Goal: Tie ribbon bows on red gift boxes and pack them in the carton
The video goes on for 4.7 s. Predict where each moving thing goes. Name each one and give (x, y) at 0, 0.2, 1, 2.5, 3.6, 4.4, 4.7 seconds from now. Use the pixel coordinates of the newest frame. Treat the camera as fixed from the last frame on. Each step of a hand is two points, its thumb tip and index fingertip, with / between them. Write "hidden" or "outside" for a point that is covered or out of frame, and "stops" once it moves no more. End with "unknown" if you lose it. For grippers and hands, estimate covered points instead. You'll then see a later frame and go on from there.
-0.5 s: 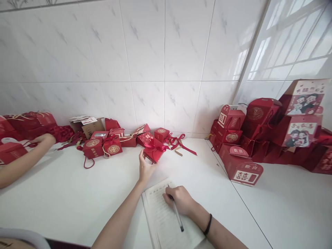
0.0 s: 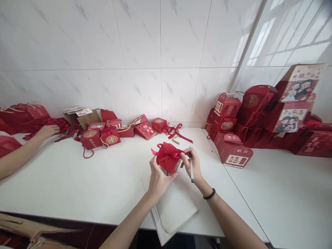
red gift box with bow and red cord handle: (169, 158) (176, 158) (176, 158) (182, 160) (183, 160) (184, 164) (185, 166)
clear pen with black grip: (191, 168) (193, 160) (185, 161) (192, 161) (193, 160) stops
left hand: (175, 172)/(158, 155) (174, 158)/(166, 152) (173, 149)/(176, 145) (175, 155)/(181, 150) (175, 156)/(183, 152) (177, 159)/(186, 156) (178, 160)/(186, 153)
right hand: (182, 152)/(184, 154) (186, 147)/(187, 152) (183, 150)/(185, 148) (187, 151)/(189, 149) (190, 154)/(192, 152) (190, 146)/(192, 147) (191, 145)/(194, 148)

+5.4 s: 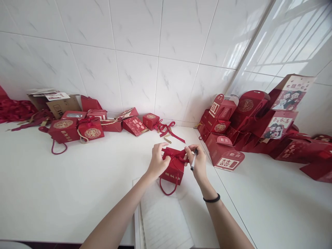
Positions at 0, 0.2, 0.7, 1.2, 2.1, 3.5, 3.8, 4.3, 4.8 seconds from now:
red gift box with bow and red cord handle: (173, 167) (172, 170) (168, 176) (163, 168) (172, 172) (174, 175) (173, 173) stops
clear pen with black grip: (193, 160) (191, 162) (187, 164) (186, 164) (190, 161) (201, 169) (200, 169) (203, 168) (207, 166)
white lined notebook: (163, 216) (163, 216) (163, 216) (137, 209) (101, 206) stops
left hand: (167, 157)/(170, 146) (168, 161)/(177, 154) (171, 165)/(173, 159) outside/(164, 228) (165, 163)/(171, 158) (175, 164)/(173, 165) (171, 162)/(171, 164) stops
right hand: (186, 145)/(189, 150) (183, 147)/(187, 151) (177, 151)/(181, 152) (178, 150)/(182, 152) (183, 148)/(185, 150) (182, 167)/(192, 167) (182, 168)/(191, 165) (184, 168)/(195, 165) (189, 169)/(199, 166)

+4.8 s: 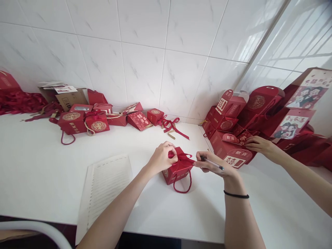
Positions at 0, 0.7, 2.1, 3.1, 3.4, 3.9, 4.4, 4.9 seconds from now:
clear pen with black grip: (212, 163) (186, 177) (217, 167) (208, 159) (205, 156) (197, 159) (194, 160) (197, 157)
left hand: (174, 157)/(175, 159) (175, 156)/(175, 159) (175, 156)/(176, 157) (176, 156)/(177, 158) (176, 156)/(177, 158) (179, 157)/(179, 156) (177, 153)/(176, 152) (170, 151)/(168, 152)
right hand: (192, 164)/(203, 162) (173, 167)/(183, 165) (194, 146)/(194, 155) (193, 146)/(196, 149) (188, 144)/(194, 158) (183, 147)/(191, 154) (182, 147)/(189, 154) (187, 147)/(190, 148)

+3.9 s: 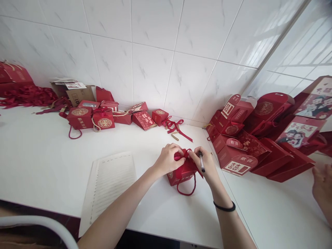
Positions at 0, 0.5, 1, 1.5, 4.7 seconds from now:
clear pen with black grip: (201, 161) (198, 162) (201, 159) (206, 156) hidden
left hand: (183, 158)/(183, 157) (181, 154)/(181, 153) (174, 151)/(172, 152) (173, 149)/(171, 154) unknown

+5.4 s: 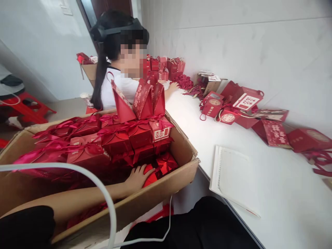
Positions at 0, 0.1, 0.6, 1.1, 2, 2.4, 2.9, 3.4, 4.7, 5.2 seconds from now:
clear pen with black grip: hidden hidden outside outside (297, 234) outside outside outside outside outside
white lined notebook: (236, 180) (236, 180) (236, 180) (227, 173) (293, 245) outside outside outside outside outside
left hand: (149, 184)/(154, 168) (150, 180)/(155, 166) (185, 147)/(177, 144) (246, 167)/(231, 146) (289, 197)/(281, 191) (287, 196)/(278, 189) (283, 194)/(285, 192) (285, 195)/(284, 193) (280, 192)/(284, 193) (281, 193)/(284, 192)

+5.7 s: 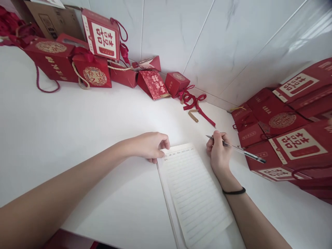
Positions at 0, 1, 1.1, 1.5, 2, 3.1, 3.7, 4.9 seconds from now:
clear pen with black grip: (236, 149) (204, 159) (204, 159) (199, 160) (195, 158) (207, 144) (194, 158) (183, 157)
white lined notebook: (193, 195) (186, 198) stops
red gift box with bow and gold cord handle: (93, 72) (93, 72) (91, 73) (90, 69) (104, 86) (200, 118) (184, 130) (176, 124)
left hand: (163, 156)/(167, 151) (112, 94)/(96, 80) (105, 86)/(78, 72) (105, 76)/(65, 60) (113, 99)/(74, 86) (174, 155)/(187, 130) (167, 131)/(163, 99) (169, 138)/(171, 105)
right hand: (214, 128)/(215, 140) (196, 142)/(194, 149) (196, 142)/(194, 149) (194, 142)/(194, 147) (193, 144)/(192, 147) (199, 136)/(220, 136) (184, 149)/(206, 130) (184, 142)/(191, 143)

